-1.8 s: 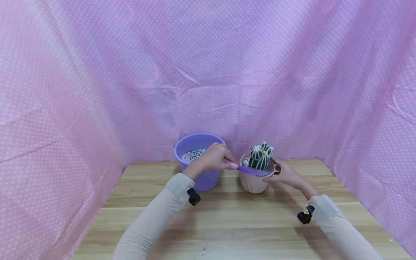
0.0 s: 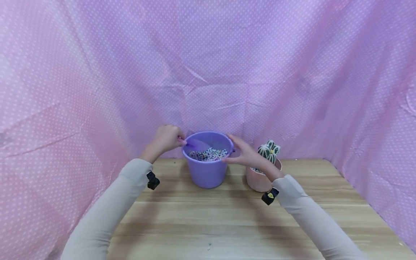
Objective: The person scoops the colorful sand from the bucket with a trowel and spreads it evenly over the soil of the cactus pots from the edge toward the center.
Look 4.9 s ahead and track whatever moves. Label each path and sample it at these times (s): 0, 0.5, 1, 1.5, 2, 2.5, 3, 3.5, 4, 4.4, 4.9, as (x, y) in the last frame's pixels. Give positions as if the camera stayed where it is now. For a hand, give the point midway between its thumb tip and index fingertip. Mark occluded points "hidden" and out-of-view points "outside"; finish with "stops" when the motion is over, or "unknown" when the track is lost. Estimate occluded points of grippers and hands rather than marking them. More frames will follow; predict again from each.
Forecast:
purple trowel with pink handle: (191, 144) (196, 148) (194, 147) (194, 150) (199, 151) (200, 152) (202, 153) (206, 154) (206, 151) stops
left hand: (183, 143) (187, 146) (185, 142) (186, 147) (192, 150) (192, 155) (194, 156) (200, 154) stops

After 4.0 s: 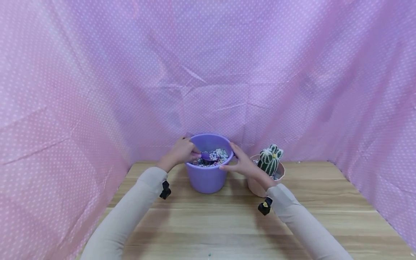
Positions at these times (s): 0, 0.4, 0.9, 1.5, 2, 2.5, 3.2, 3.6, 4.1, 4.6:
purple trowel with pink handle: (205, 155) (205, 153) (205, 152) (206, 151) (207, 152) (207, 151) (205, 152) (204, 150) (210, 151) (224, 158)
left hand: (199, 158) (197, 156) (197, 156) (199, 155) (199, 156) (199, 155) (196, 156) (195, 154) (199, 154) (211, 161)
right hand: (224, 155) (224, 155) (224, 155) (225, 153) (256, 137) (292, 152) (277, 170) stops

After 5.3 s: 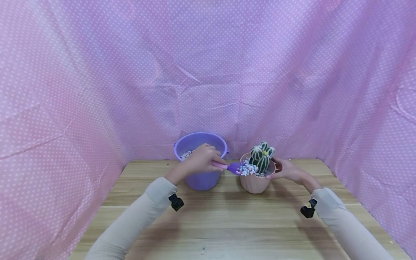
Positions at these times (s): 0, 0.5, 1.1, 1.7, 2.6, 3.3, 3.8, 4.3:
purple trowel with pink handle: (234, 168) (238, 168) (240, 168) (239, 168) (241, 169) stops
left hand: (224, 170) (229, 169) (231, 168) (231, 168) (234, 168) stops

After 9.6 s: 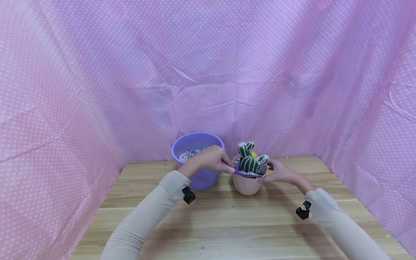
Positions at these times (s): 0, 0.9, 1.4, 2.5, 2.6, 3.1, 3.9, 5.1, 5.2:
purple trowel with pink handle: (240, 173) (242, 173) (241, 172) (242, 169) (241, 169) (233, 168) (193, 146) (179, 153) (180, 153)
left hand: (233, 172) (235, 173) (234, 171) (236, 170) (235, 169) (226, 168) (185, 149) (172, 148) (173, 149)
right hand: (259, 172) (257, 173) (257, 173) (254, 171) (254, 170) (255, 170) (243, 135) (209, 153) (211, 152)

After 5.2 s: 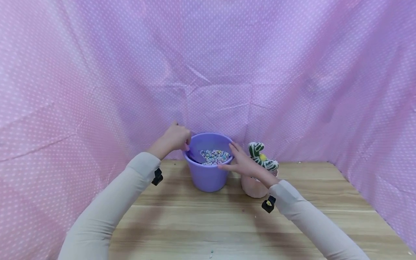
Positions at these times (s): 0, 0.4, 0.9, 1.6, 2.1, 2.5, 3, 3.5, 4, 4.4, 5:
purple trowel with pink handle: (192, 154) (195, 154) (198, 155) (203, 158) (204, 157) (206, 157) (208, 155) (209, 154) (209, 151) (208, 150) (205, 145)
left hand: (185, 149) (187, 152) (189, 154) (194, 159) (197, 158) (201, 158) (202, 157) (202, 156) (200, 154) (198, 154) (194, 150)

